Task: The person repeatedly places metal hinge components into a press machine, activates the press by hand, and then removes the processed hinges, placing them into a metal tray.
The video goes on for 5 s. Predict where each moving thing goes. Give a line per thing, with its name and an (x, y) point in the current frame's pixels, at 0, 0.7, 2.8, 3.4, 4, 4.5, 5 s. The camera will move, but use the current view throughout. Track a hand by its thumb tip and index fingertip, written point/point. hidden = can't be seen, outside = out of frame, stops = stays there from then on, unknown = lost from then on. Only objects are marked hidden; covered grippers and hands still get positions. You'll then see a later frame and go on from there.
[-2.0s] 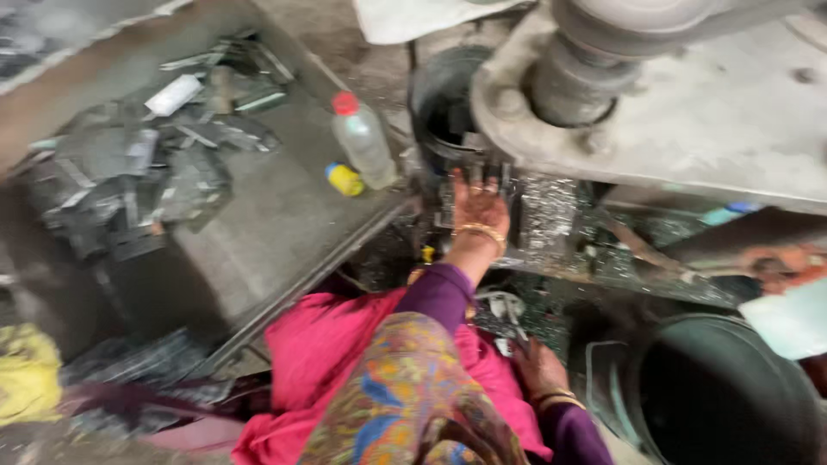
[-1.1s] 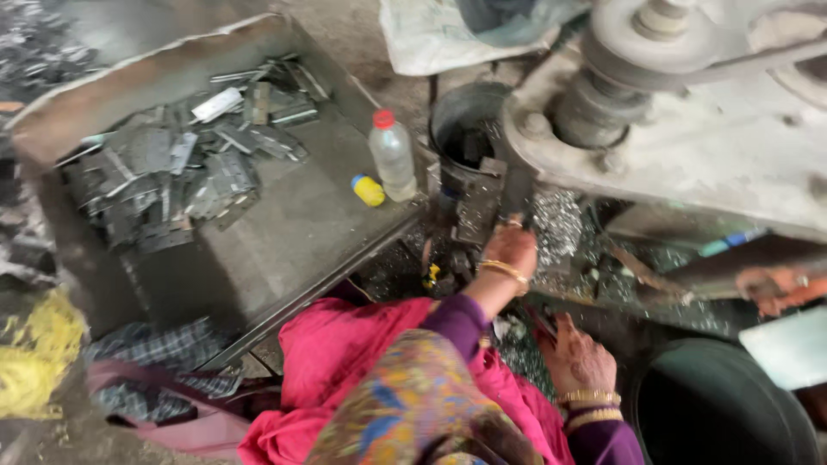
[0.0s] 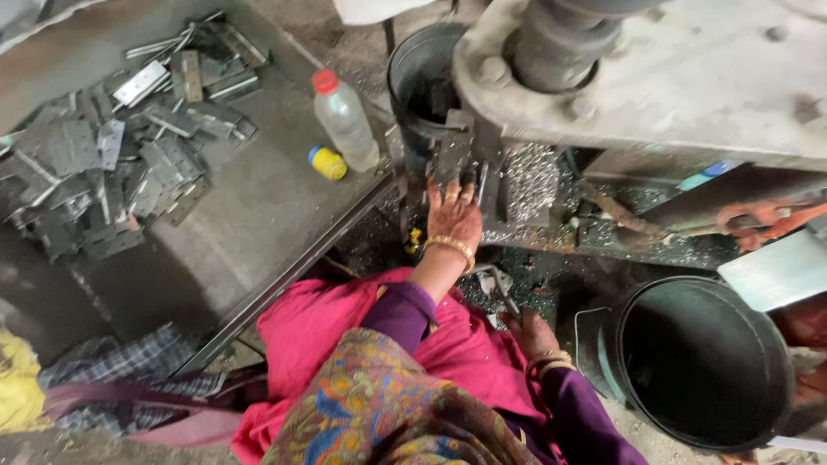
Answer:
metal press lever: (507, 300) (507, 294) hidden hidden (556, 309) stops
steel hinge: (476, 183) (471, 158) hidden hidden hidden hidden hidden
steel hinge: hidden hidden hidden hidden (289, 223) (469, 265) (497, 303)
steel hinge: hidden hidden hidden (198, 142) (242, 243) (219, 258) (219, 258)
left hand: (470, 216)/(470, 206) (473, 194)/(474, 180) (290, 145)/(279, 133) (257, 150)/(227, 140) (298, 229)/(298, 220) (464, 286)/(464, 252) (492, 308)/(493, 289)

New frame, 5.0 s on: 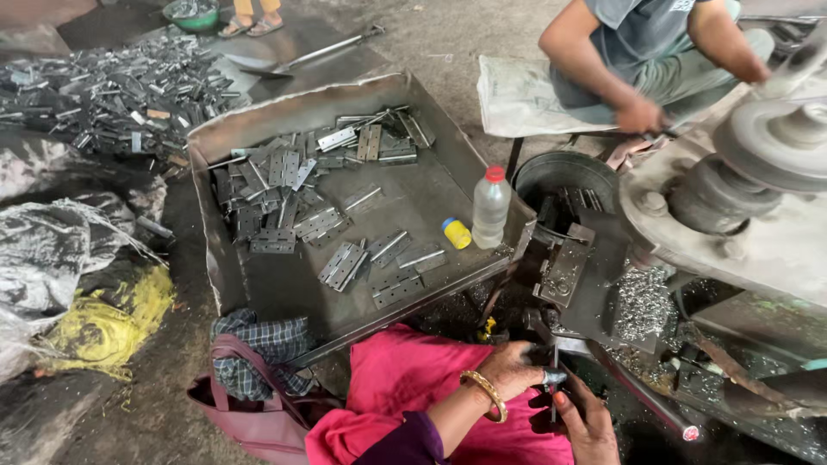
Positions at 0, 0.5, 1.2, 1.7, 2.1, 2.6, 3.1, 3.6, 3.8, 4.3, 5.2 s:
metal press lever: (633, 385) (633, 385) (592, 369) (578, 386) (570, 390) (573, 386) (601, 381) (591, 377) (579, 389) (574, 399) (577, 387)
steel hinge: (550, 375) (539, 371) (562, 284) (568, 266) (563, 252) (568, 250) (585, 294) (561, 297) (560, 277) (564, 283) (568, 255)
left hand: (547, 376)/(550, 360) (517, 360)/(523, 354) (554, 314)/(550, 308) (563, 292)/(561, 282) (556, 279)/(556, 267) (558, 269)/(561, 255) (583, 309)/(590, 295) (553, 316)/(551, 306) (562, 299)/(555, 294) (555, 298)/(555, 289) (558, 282)/(559, 271)
right hand: (556, 391)/(558, 364) (565, 381)/(569, 358) (591, 405)/(607, 400) (571, 425)/(586, 428) (566, 413)/(580, 412) (556, 405)/(571, 405) (579, 397)/(604, 380) (579, 400)/(602, 382) (571, 405)/(591, 398) (563, 412)/(578, 415) (561, 419)/(574, 423)

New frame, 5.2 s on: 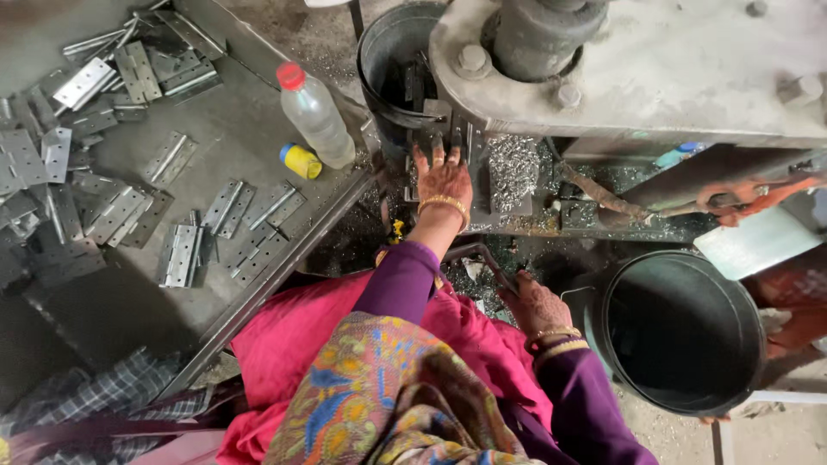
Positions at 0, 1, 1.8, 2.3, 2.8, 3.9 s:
metal press lever: (504, 276) (493, 282) (493, 282) (493, 282) (493, 282) (507, 260)
steel hinge: (256, 254) (252, 249) (261, 237) (260, 231) (279, 256) (455, 178)
left hand: (458, 180)/(458, 165) (298, 213)/(279, 194) (295, 201)/(267, 191) (271, 229)/(250, 205) (271, 259)/(261, 248) (460, 199)/(454, 187)
right hand: (498, 307)/(511, 304) outside/(483, 463) (511, 430)/(505, 412) (587, 326)/(570, 293) (483, 290)/(472, 261) (521, 285)/(536, 272)

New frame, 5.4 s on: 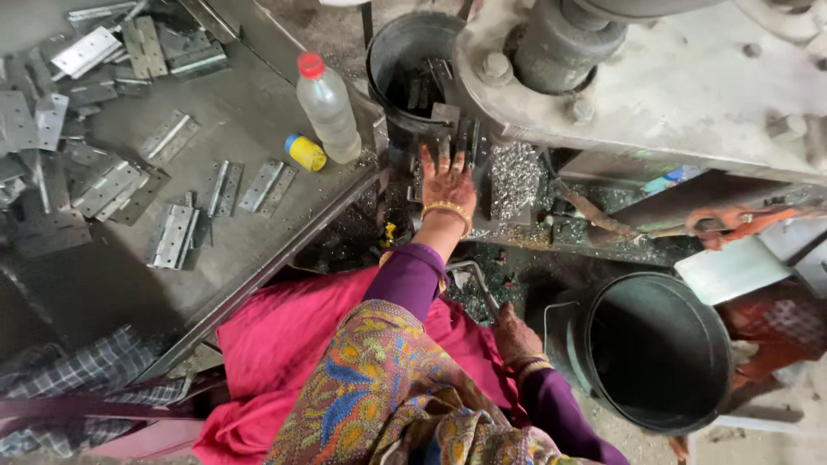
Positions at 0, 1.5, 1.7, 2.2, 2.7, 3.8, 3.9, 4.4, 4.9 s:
metal press lever: (488, 297) (496, 284) (490, 279) (491, 285) (492, 284) (483, 289) (489, 278) (492, 282) (484, 299)
steel hinge: (467, 145) (465, 183) (467, 172) (465, 178) (465, 181) (463, 166) (471, 157) (469, 164) (468, 155)
left hand: (464, 186)/(465, 165) (460, 209)/(458, 195) (461, 206)/(458, 190) (440, 204)/(434, 179) (463, 209)/(460, 188) (461, 196)/(460, 187) (459, 194)/(459, 188) (463, 194)/(455, 198) (468, 184)/(467, 171)
right hand: (489, 323)/(502, 306) (495, 307)/(507, 297) (492, 304)/(504, 291) (490, 303)/(503, 292) (492, 303)/(505, 296) (486, 306)/(500, 298) (485, 304)/(499, 294) (488, 309)/(497, 309) (486, 316)/(495, 313)

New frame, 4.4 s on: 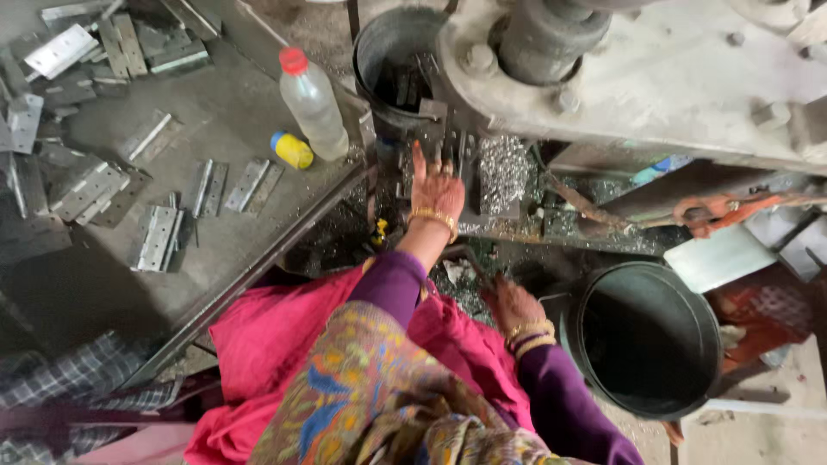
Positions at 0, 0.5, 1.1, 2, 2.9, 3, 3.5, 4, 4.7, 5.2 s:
metal press lever: (482, 274) (475, 292) (496, 259) (493, 253) (489, 274) (478, 278) (483, 285) (482, 276) stops
steel hinge: (255, 186) (255, 186) (255, 186) (347, 176) (454, 164) (452, 161) (460, 156) (459, 147) (463, 217) (457, 193)
left hand: (451, 186)/(443, 190) (455, 176)/(455, 162) (361, 181)/(359, 175) (339, 188)/(333, 169) (450, 206)/(450, 187) (455, 193)/(452, 180) (451, 183)/(452, 168) (449, 184)/(450, 172) (462, 222)/(460, 212) (445, 220)/(443, 212)
right hand: (479, 301)/(489, 301) (478, 308)/(486, 305) (502, 270)/(520, 250) (502, 272)/(518, 252) (495, 307)/(510, 302) (486, 311)/(500, 303) (484, 304)/(498, 299) (487, 306)/(500, 305) (478, 300)/(496, 286) (489, 304)/(504, 281)

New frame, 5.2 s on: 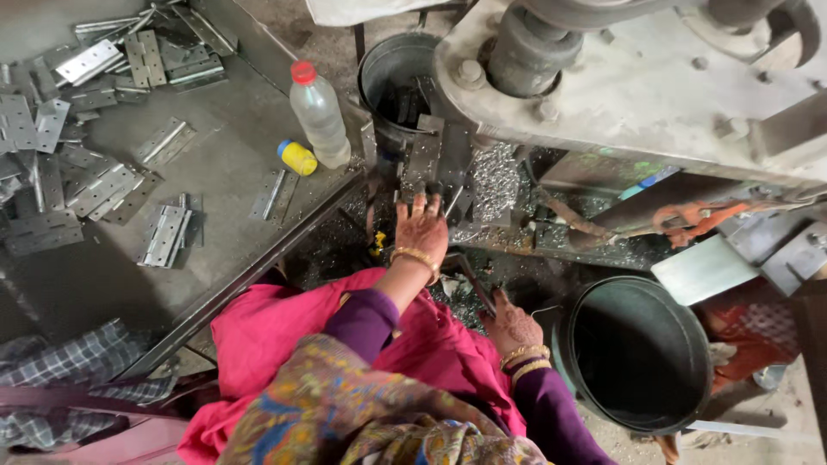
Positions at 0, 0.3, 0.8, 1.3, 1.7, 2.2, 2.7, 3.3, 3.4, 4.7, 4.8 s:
metal press lever: (478, 287) (483, 280) (485, 283) (481, 285) (477, 289) (472, 300) (480, 285) (489, 268) (489, 265) (483, 277) (484, 278)
steel hinge: (451, 203) (448, 188) (451, 197) (452, 177) (448, 170) (448, 159) (413, 166) hidden hidden hidden hidden
steel hinge: (275, 195) (275, 195) (275, 195) (275, 195) (275, 195) (275, 195) (275, 195) (285, 185) (282, 185) (450, 208) (453, 204)
left hand: (441, 230)/(439, 224) (454, 212)/(451, 197) (455, 224)/(448, 216) (450, 207)/(446, 203) (445, 200)/(441, 196) (446, 192)/(447, 179) (419, 185)/(417, 178) (295, 195)/(280, 186) (295, 199)/(276, 187) (467, 235)/(454, 222) (455, 232)/(450, 224)
right hand: (482, 313)/(498, 291) (488, 301)/(498, 283) (491, 304)/(504, 290) (484, 321)/(500, 321) (478, 322)/(491, 316) (476, 320)/(486, 317) (485, 305)/(502, 287) (491, 282)/(511, 278) (491, 282)/(510, 274) (481, 297)/(500, 279) (484, 298)/(501, 283)

